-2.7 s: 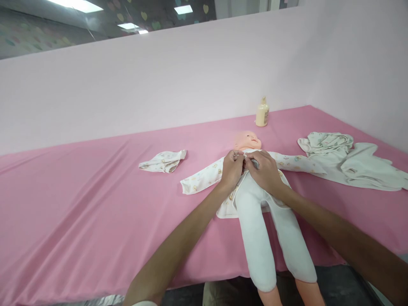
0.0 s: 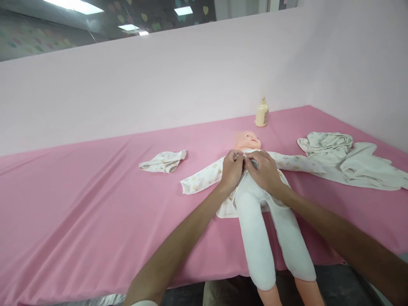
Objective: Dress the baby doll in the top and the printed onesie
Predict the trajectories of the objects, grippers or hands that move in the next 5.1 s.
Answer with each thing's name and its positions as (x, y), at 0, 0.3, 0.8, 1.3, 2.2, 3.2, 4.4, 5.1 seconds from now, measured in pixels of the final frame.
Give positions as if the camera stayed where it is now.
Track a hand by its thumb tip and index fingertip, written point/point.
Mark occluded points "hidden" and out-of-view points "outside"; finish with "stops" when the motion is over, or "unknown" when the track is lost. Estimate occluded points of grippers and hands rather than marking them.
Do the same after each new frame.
left hand: (244, 158)/(244, 155) (243, 159)/(244, 155) (243, 158)/(244, 155) (243, 159)/(244, 155) (243, 159)/(244, 155) (243, 158)/(244, 155) (251, 174)/(240, 175) (242, 174)/(235, 172)
right hand: (248, 159)/(246, 163) (249, 159)/(246, 163) (248, 159)/(246, 163) (248, 159)/(247, 163) (248, 159)/(247, 163) (248, 160)/(245, 163) (254, 158)/(250, 158) (260, 159)/(258, 164)

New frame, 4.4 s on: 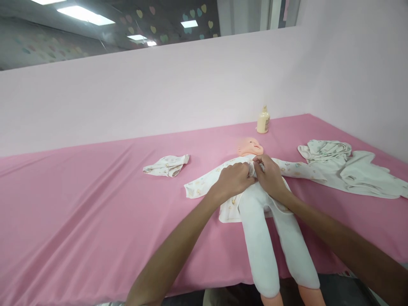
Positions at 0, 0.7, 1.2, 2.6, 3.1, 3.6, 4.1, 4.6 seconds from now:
left hand: (253, 179)/(243, 180) (246, 179)/(239, 177) (245, 166)/(249, 166) (254, 172)/(256, 171) (253, 176)/(257, 174) (254, 171)/(256, 172) (257, 172)/(256, 176) (254, 170)/(257, 172)
right hand: (257, 164)/(253, 163) (262, 165)/(260, 170) (260, 172)/(253, 170) (264, 162)/(265, 170) (263, 164)/(261, 171) (264, 166)/(260, 171) (262, 168)/(259, 167) (261, 167)/(257, 166)

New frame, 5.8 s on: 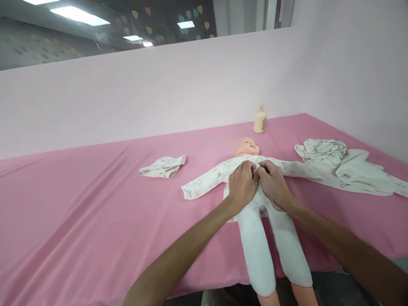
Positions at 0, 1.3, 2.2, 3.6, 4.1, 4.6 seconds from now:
right hand: (259, 170)/(258, 173) (260, 170)/(253, 166) (261, 171)/(254, 167) (256, 170)/(254, 171) (257, 170)/(256, 171) (254, 173)/(253, 168)

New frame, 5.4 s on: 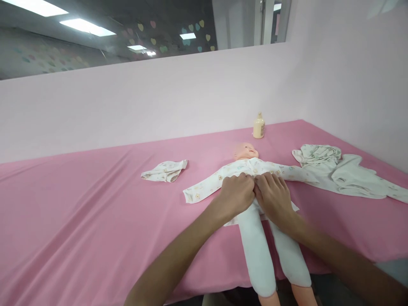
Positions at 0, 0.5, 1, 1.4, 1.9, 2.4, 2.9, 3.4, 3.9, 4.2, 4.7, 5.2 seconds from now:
left hand: (247, 189)/(249, 193) (242, 191)/(248, 191) (232, 193)/(242, 186) (240, 200)/(251, 189) (246, 200)/(256, 190) (244, 195)/(255, 185) (248, 195)/(256, 188) (247, 194)/(256, 188) (251, 194)/(258, 190) (253, 201)/(262, 193) stops
right hand: (258, 183)/(257, 187) (264, 185)/(262, 189) (267, 193)/(266, 196) (267, 192)/(265, 194) (265, 188)/(260, 187) (263, 188)/(259, 187) (264, 188)/(260, 187) (264, 189)/(259, 187) (263, 189)/(259, 190) (262, 191)/(266, 199) (266, 190)/(263, 192) (268, 189)/(264, 190)

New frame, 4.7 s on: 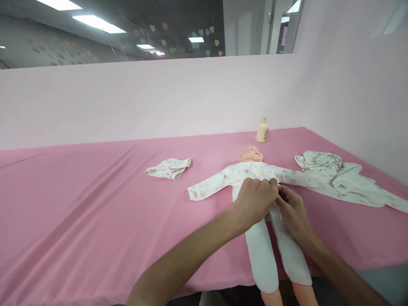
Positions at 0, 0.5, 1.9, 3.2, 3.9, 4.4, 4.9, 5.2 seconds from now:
left hand: (259, 199)/(268, 191) (260, 202)/(269, 193) (262, 202)/(271, 192) (265, 197)/(275, 195) (269, 198)/(277, 195) (268, 200)/(277, 194) (274, 198)/(277, 195) (278, 199)/(278, 194)
right hand: (271, 191)/(267, 192) (273, 190)/(268, 191) (274, 192)/(272, 192) (277, 194)/(277, 195) (280, 194)/(276, 199) (281, 193)/(277, 191) stops

